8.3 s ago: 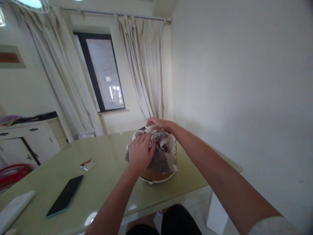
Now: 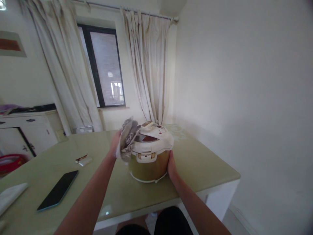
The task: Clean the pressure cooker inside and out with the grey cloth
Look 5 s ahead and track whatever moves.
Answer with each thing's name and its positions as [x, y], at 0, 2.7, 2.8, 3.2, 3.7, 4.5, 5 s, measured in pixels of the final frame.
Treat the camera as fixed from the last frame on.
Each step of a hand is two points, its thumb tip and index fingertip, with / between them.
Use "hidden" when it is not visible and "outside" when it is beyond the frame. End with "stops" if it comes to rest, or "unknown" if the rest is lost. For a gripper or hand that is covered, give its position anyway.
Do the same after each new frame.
grey cloth: hidden [150, 151] [144, 151] [136, 157] [128, 163] [140, 152] [142, 151]
right hand: [171, 150]/[165, 146] [170, 150]/[164, 147] [170, 150]/[164, 147] [171, 150]/[166, 147] [147, 134]/[145, 124] [141, 130]/[139, 126] [139, 132]/[140, 127]

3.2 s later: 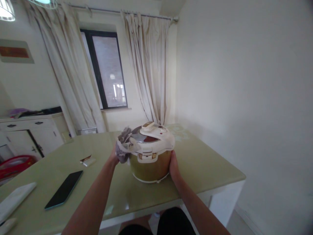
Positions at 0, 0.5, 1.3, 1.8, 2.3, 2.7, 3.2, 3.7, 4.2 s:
grey cloth: [138, 156] [131, 162] [142, 151] [144, 151] [146, 151] [148, 150] [140, 150] [127, 139] [149, 151]
right hand: [173, 150]/[168, 147] [149, 134]/[147, 124] [143, 130]/[141, 126] [141, 132]/[142, 127] [143, 130]/[141, 127] [150, 115]/[145, 118] [149, 119]/[145, 123] stops

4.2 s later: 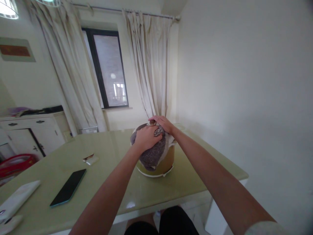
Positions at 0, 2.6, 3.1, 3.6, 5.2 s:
grey cloth: [153, 149] [138, 135] [150, 144] [138, 166] [163, 171]
left hand: [160, 133]/[158, 132] [141, 159]/[135, 151] [128, 124]/[135, 125] [154, 128]/[150, 121] unknown
right hand: [153, 116]/[148, 121] [139, 137]/[135, 129] [140, 141]/[144, 131] [128, 175]/[125, 179] [162, 172]/[168, 161]

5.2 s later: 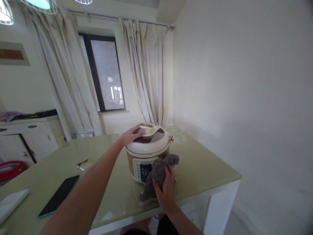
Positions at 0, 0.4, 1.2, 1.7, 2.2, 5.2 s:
grey cloth: [157, 175] [156, 149] [150, 150] [133, 156] hidden [136, 155]
right hand: [157, 176]/[163, 164] [148, 136]/[152, 130] [141, 153]/[143, 139] [120, 165]/[115, 164] unknown

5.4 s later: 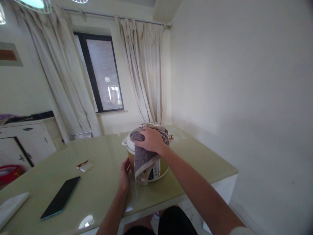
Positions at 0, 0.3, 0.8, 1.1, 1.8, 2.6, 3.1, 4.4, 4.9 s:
grey cloth: [146, 154] [161, 144] [158, 169] [163, 172] [148, 156] [138, 149] [129, 160] [162, 145] hidden
left hand: [123, 161]/[131, 158] [123, 160]/[130, 157] [147, 136]/[150, 133] [148, 137]/[151, 135] [125, 127]/[136, 126] [140, 138]/[138, 127] [122, 152]/[123, 145] [165, 147]/[167, 140] unknown
right hand: [134, 140]/[140, 136] [159, 129]/[161, 130] [154, 168]/[159, 152] [163, 161]/[169, 150] [129, 151]/[133, 141] [138, 125]/[138, 125] [139, 127]/[138, 126] [135, 124]/[141, 126] [131, 126]/[140, 126]

